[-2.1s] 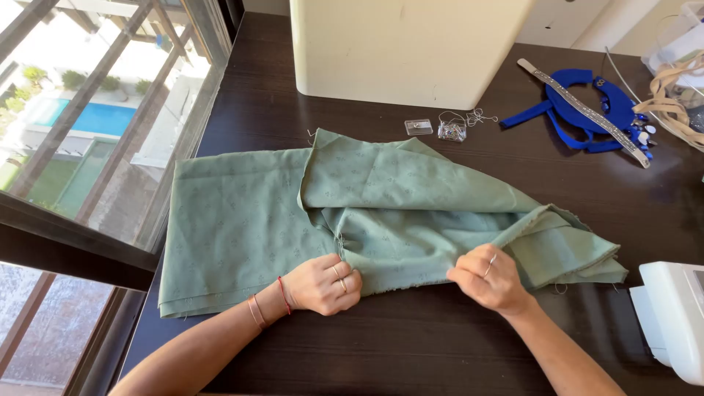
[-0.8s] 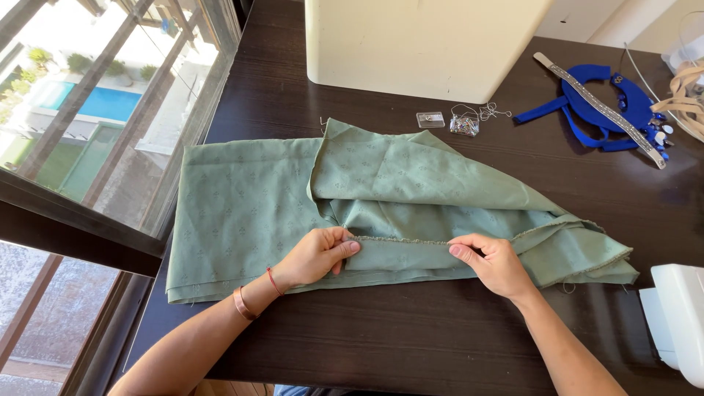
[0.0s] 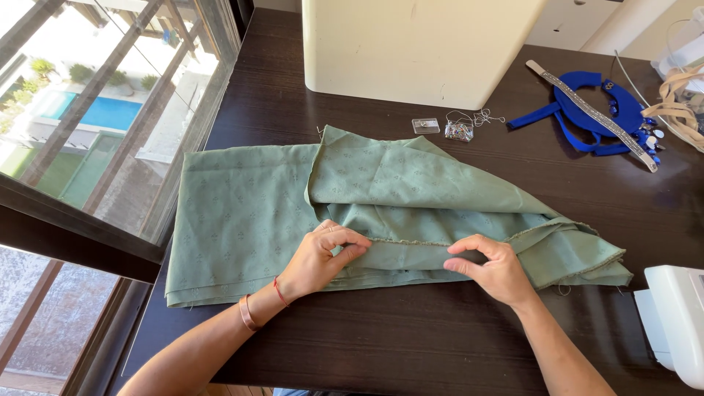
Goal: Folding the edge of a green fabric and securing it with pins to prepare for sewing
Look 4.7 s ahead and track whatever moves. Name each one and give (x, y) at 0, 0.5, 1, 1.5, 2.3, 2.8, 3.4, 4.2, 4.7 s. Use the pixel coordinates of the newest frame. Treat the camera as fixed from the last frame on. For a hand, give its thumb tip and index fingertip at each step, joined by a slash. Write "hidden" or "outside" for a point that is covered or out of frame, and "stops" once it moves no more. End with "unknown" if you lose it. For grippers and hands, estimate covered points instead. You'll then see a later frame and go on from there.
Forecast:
green fabric: (385, 219) (386, 218) (385, 218) (385, 208) (383, 188) stops
left hand: (363, 246)/(366, 245) (364, 258)/(365, 247) (364, 290)/(360, 290) (353, 235)/(347, 237) (344, 251)/(338, 252) (338, 249)/(325, 255) (339, 255)/(326, 259) (343, 257)/(353, 257) (374, 275)/(387, 252)
right hand: (446, 265)/(451, 250) (443, 265)/(443, 253) (438, 295)/(441, 293) (422, 244)/(427, 250) (418, 253)/(421, 257) (412, 247)/(423, 257) (409, 255)/(429, 264) (414, 260)/(428, 253) (415, 252)/(426, 251)

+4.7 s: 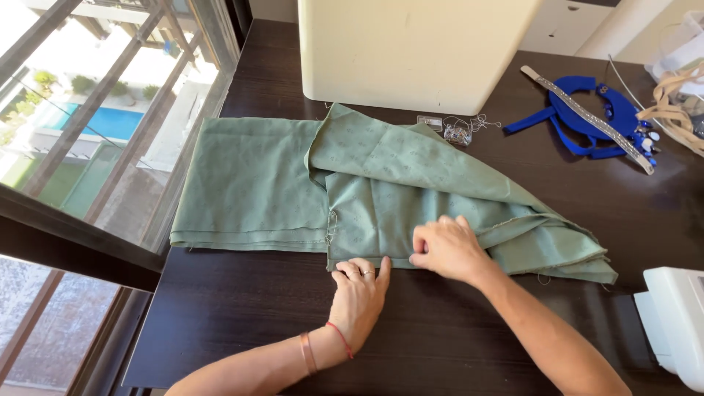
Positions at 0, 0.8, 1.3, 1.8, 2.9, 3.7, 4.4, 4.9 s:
small clear box of pins: (458, 134) (463, 137) (428, 285) stops
left hand: (373, 282)/(386, 259) (371, 278)/(390, 259) (367, 278)/(390, 258) (369, 280)/(389, 258) (369, 285)/(388, 261) (363, 291)/(361, 272) stops
right hand: (413, 258)/(424, 257) (467, 151)/(484, 131) (440, 304)/(443, 280) (425, 284)/(426, 280) (390, 256)/(395, 259) (365, 257)/(371, 263) stops

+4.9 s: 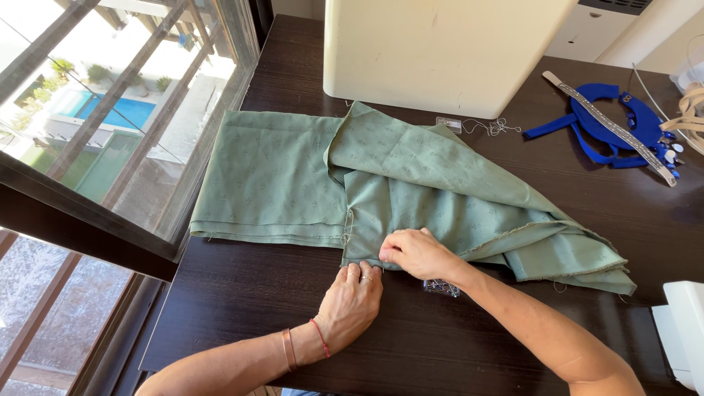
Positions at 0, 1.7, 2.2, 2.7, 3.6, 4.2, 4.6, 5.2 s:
green fabric: (397, 196) (404, 163) (491, 85) (516, 112) (439, 156) (436, 160) stops
left hand: (374, 287)/(376, 264) (402, 68)/(381, 73) (371, 13)/(361, 21) (322, 20)/(320, 27) (295, 191)/(283, 187) (324, 210)/(321, 192) (305, 212)/(300, 217) (308, 216)/(304, 222)
right hand: (380, 252)/(385, 260) (529, 207)/(553, 195) unknown

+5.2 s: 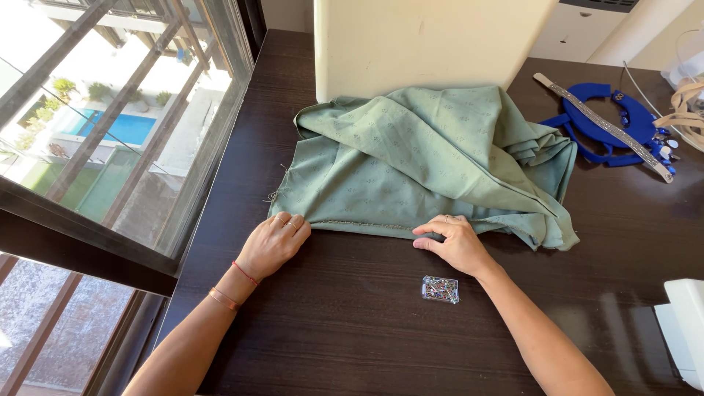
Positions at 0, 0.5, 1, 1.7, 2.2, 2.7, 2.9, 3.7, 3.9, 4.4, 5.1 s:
green fabric: (427, 167) (427, 169) (426, 170) (423, 171) (422, 171) (422, 171) (421, 171) (429, 171) (429, 172) (428, 170) (435, 181)
left hand: (303, 228)/(300, 233) (290, 216)/(286, 227) (294, 229)/(288, 235) (300, 220)/(293, 228) (304, 227)/(296, 235) (304, 228)/(296, 235) (304, 231)/(300, 232) (301, 216)/(299, 209) (288, 222)/(285, 213) (282, 234)/(283, 229) (284, 239)/(286, 238)
right hand: (417, 242)/(418, 235) (406, 246)/(410, 237) (309, 224)/(312, 214) (308, 233)/(308, 222) (314, 238)/(317, 240) (313, 242)/(312, 241) (313, 241)/(314, 243) (359, 197)/(362, 194) (403, 212)/(402, 204) (447, 284)/(443, 285) (466, 265)/(473, 266)

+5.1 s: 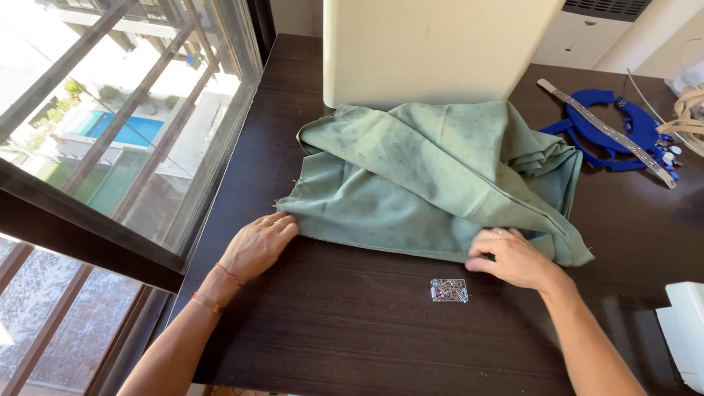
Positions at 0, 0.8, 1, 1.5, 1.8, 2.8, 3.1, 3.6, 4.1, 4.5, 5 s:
left hand: (290, 235)/(292, 234) (289, 246)/(278, 248) (290, 247)/(276, 248) (288, 256)/(285, 251) (293, 249)/(289, 248) (291, 237)/(277, 238) (290, 236)/(279, 225) (331, 212)/(337, 222) (423, 260)/(425, 255) stops
right hand: (468, 264)/(475, 266) (465, 262)/(478, 270) (466, 262)/(479, 270) (465, 269)/(464, 264) (462, 263)/(462, 261) (462, 251)/(470, 258) (460, 254)/(467, 251) (456, 255)/(444, 255) (458, 254)/(449, 255) (445, 291)/(455, 291) (450, 277)/(457, 280)

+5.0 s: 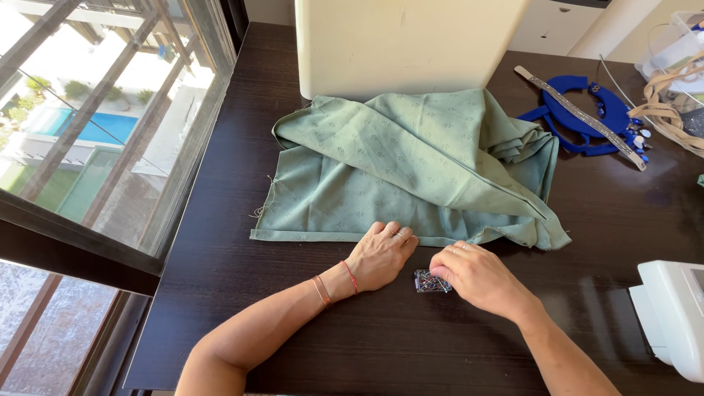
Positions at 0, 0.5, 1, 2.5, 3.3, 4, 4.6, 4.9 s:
right hand: (433, 268)/(440, 271) (450, 244)/(445, 248) (443, 231)/(434, 219) (416, 237)/(426, 235) (408, 256)/(421, 251) (410, 250)/(426, 249) (441, 248)/(442, 245) (435, 279)/(440, 276)

